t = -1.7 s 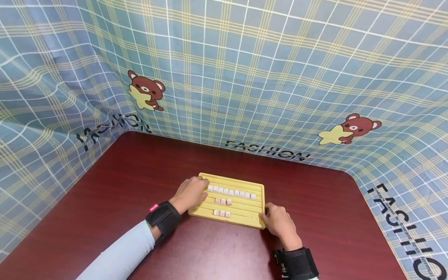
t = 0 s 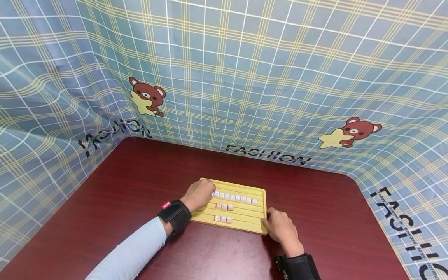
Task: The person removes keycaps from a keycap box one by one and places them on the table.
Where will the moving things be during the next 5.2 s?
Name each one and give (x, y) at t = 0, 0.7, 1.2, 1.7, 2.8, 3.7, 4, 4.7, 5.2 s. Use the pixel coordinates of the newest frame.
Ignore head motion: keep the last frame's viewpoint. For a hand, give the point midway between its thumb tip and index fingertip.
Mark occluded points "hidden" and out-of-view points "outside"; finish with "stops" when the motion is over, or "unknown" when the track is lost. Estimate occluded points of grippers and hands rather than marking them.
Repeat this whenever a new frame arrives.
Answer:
white keycap: (213, 194) (208, 192) (190, 190) (180, 193) (180, 194) hidden hidden (180, 195) (180, 195)
left hand: (211, 196) (208, 191) (192, 192) (180, 195) (180, 196) (189, 193) (199, 192) (217, 195) (218, 195)

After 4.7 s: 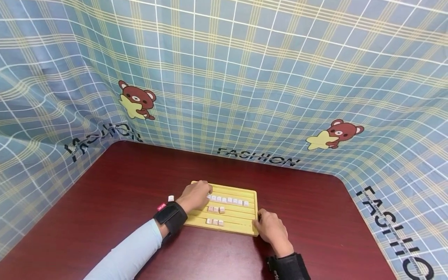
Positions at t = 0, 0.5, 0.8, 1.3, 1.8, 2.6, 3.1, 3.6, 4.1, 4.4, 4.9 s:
white keycap: (209, 197) (210, 198) (209, 198) (210, 198) (202, 194) (178, 193) (176, 198) stops
left hand: (209, 197) (210, 198) (209, 198) (210, 199) (203, 195) (181, 194) (179, 199) (177, 202) (179, 202) (181, 202) (194, 201)

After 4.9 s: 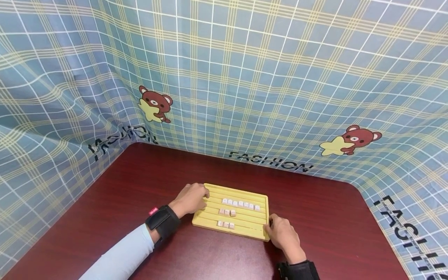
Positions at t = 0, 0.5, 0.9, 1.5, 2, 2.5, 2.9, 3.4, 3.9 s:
pale pink keycap: (222, 212) (222, 212) (222, 212) (224, 212) (224, 212) (224, 212) (217, 207) (209, 200) (195, 202)
left hand: (206, 202) (220, 208) (224, 213) (222, 215) (221, 214) (220, 213) (217, 210) (206, 203) (196, 203)

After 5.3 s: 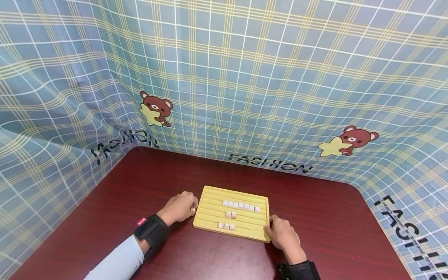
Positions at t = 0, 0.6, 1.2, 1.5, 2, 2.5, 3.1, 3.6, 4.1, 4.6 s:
pale pink keycap: (221, 226) (221, 226) (221, 226) (221, 226) (222, 225) (221, 225) (222, 225) (216, 219) (201, 209) (189, 205)
left hand: (195, 211) (196, 211) (212, 217) (217, 224) (220, 229) (221, 228) (221, 228) (215, 223) (202, 210) (188, 208)

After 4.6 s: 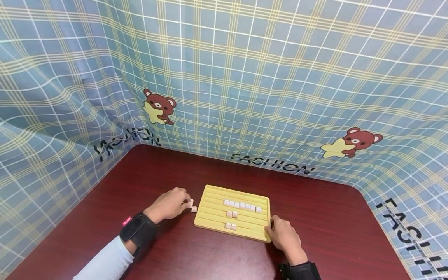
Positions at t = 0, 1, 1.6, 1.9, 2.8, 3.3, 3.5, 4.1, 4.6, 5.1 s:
left hand: (190, 206) (188, 209) (188, 210) (189, 209) (199, 209) (212, 216) (217, 219) (224, 225) (225, 228) (228, 229)

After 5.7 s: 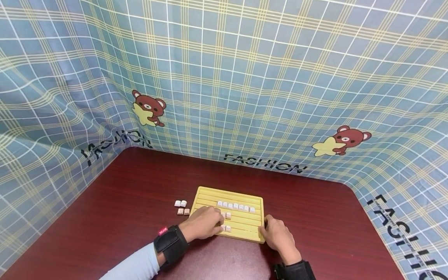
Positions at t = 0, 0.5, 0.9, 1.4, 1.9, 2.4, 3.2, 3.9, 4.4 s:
pale pink keycap: (223, 227) (223, 227) (213, 221) (199, 213) (183, 203) (175, 206) (172, 209) (174, 210) hidden
left hand: (221, 230) (219, 229) (213, 224) (200, 215) (182, 206) (174, 208) (172, 210) (174, 209) (197, 212)

